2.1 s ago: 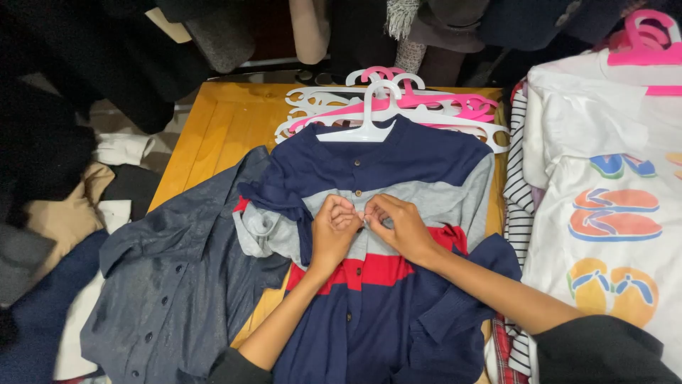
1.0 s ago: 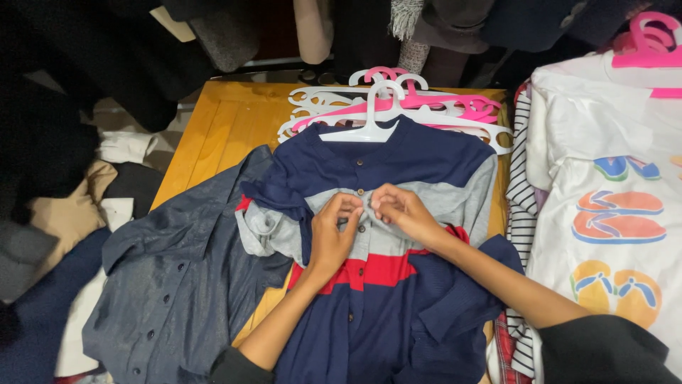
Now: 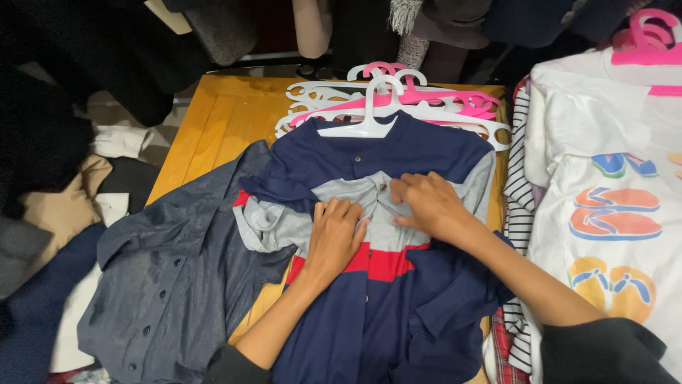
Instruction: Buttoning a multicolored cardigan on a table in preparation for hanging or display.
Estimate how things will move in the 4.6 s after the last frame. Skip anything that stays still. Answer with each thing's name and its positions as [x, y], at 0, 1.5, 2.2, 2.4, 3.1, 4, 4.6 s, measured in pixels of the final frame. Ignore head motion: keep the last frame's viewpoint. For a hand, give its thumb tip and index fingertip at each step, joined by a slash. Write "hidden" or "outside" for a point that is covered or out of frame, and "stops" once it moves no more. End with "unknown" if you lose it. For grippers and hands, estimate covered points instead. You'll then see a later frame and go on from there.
left hand: [367, 222]/[360, 223] [363, 211]/[365, 213] [362, 210]/[364, 213] [365, 215]/[364, 216] [367, 219]/[366, 217] [364, 209]/[365, 211] [378, 235]/[365, 228]
right hand: [397, 222]/[402, 203] [380, 211]/[377, 209] [378, 217]/[371, 209] [372, 222]/[370, 213] [367, 227]/[371, 219] [376, 212]/[370, 211] [403, 169]/[395, 167]

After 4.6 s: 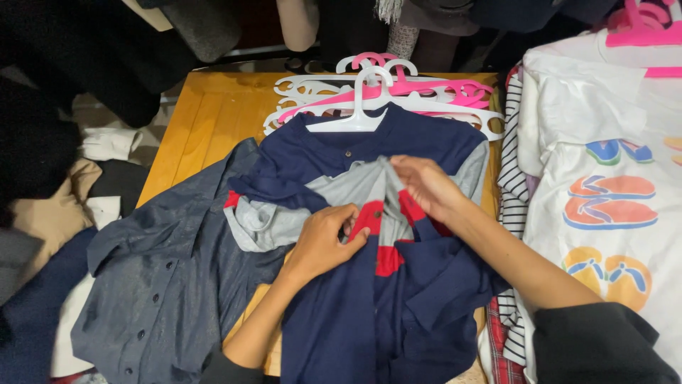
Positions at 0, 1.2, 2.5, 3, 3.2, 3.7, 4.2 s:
left hand: [369, 231]/[355, 225] [357, 213]/[359, 193] [367, 211]/[366, 208] [364, 208]/[366, 210] [364, 208]/[365, 212] [365, 209]/[366, 211] [358, 213]/[354, 221]
right hand: [395, 162]/[386, 160] [388, 205]/[382, 188] [383, 209]/[376, 191] [377, 209]/[371, 201] [379, 208]/[373, 197] [373, 215]/[369, 203] [367, 218]/[364, 208]

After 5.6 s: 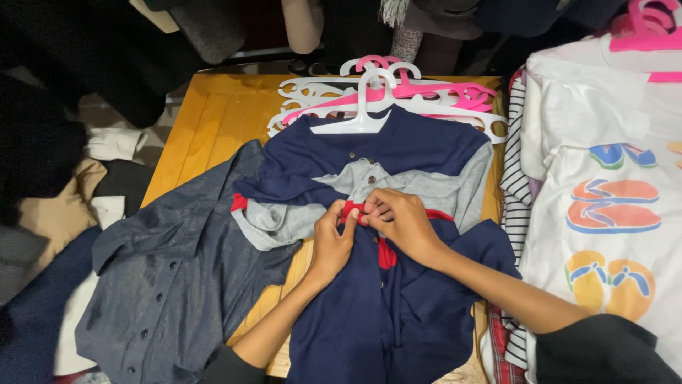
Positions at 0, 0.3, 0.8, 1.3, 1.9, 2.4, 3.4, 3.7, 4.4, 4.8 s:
left hand: [359, 208]/[360, 213] [358, 208]/[359, 215] [359, 216]/[355, 216] [367, 219]/[350, 187] [356, 208]/[360, 210] [347, 208]/[338, 161] [357, 214]/[344, 210] [352, 211]/[347, 214] [359, 211]/[361, 210] [370, 220]/[366, 211]
right hand: [364, 221]/[365, 212] [364, 215]/[365, 213] [364, 219]/[366, 214] [382, 183]/[372, 184] [402, 243]/[407, 225] [396, 179]/[394, 169] [429, 204]/[423, 202] [445, 222]/[451, 230] [379, 198]/[387, 195] [382, 201]/[383, 192]

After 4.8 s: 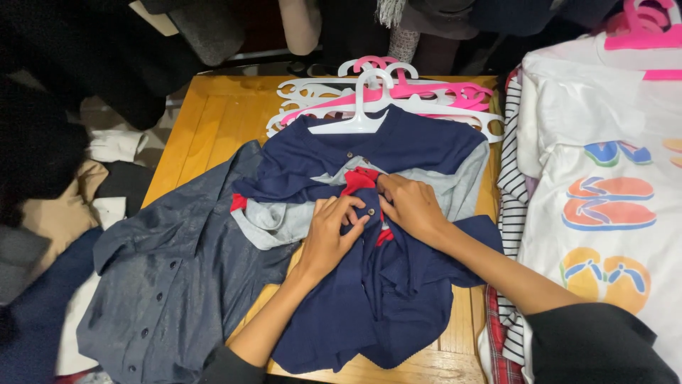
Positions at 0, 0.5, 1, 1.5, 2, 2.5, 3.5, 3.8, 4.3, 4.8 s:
left hand: [368, 218]/[364, 209] [374, 226]/[371, 219] [361, 212]/[360, 211] [361, 210]/[360, 210] [360, 212]/[360, 212] [360, 214]/[360, 217] [362, 211]/[358, 214] [360, 211]/[358, 215] [362, 210]/[359, 211] [326, 193]/[328, 191]
right hand: [380, 200]/[381, 191] [385, 178]/[385, 180] [369, 212]/[364, 200] [377, 206]/[366, 197] [368, 212]/[363, 200] [368, 214]/[364, 202] [362, 219]/[365, 198] [361, 221]/[363, 202] [372, 207]/[367, 194] [383, 240]/[367, 201]

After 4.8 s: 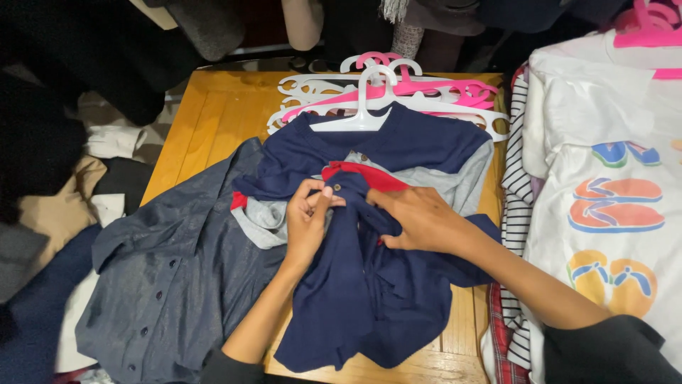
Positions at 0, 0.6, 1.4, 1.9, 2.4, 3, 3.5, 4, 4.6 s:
navy, grey and red cardigan: [369, 226] [378, 223] [372, 224] [374, 225] [375, 222] [373, 226] [374, 237] [365, 251] [372, 250]
left hand: [328, 191]/[330, 189] [382, 240]/[349, 237] [345, 203]/[341, 198] [345, 209]/[349, 206] [366, 223]/[360, 211] [369, 227]/[360, 223] [388, 269]/[372, 255] [344, 278]/[341, 272] [383, 292]/[380, 288]
right hand: [386, 239]/[370, 199] [380, 203]/[387, 198] [403, 212]/[403, 197] [399, 204]/[403, 196] [404, 174]/[402, 171] [389, 218]/[386, 210] [427, 223]/[416, 202] [380, 268]/[406, 212] [428, 258]/[430, 252]

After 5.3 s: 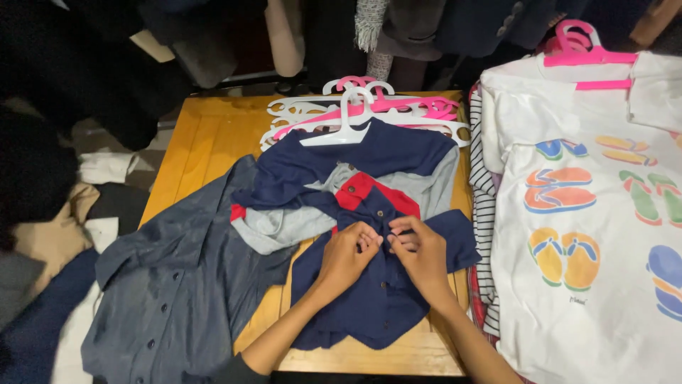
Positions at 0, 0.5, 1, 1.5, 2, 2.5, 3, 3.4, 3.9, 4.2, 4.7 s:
left hand: [380, 243]/[373, 241] [381, 238]/[380, 237] [378, 235]/[379, 239] [370, 233]/[377, 237] [377, 233]/[374, 241] [377, 233]/[376, 236] [354, 218]/[350, 204] [387, 255]/[364, 256] [370, 245]/[359, 247] [356, 227]/[363, 229] [359, 230]/[364, 232]
right hand: [392, 239]/[392, 225] [389, 238]/[390, 229] [382, 237]/[383, 233] [381, 234]/[382, 231] [382, 239]/[390, 222] [394, 230]/[388, 228] [403, 229]/[394, 225] [417, 231]/[412, 228] [404, 230]/[413, 226] [429, 221]/[430, 231] [399, 242]/[396, 235]

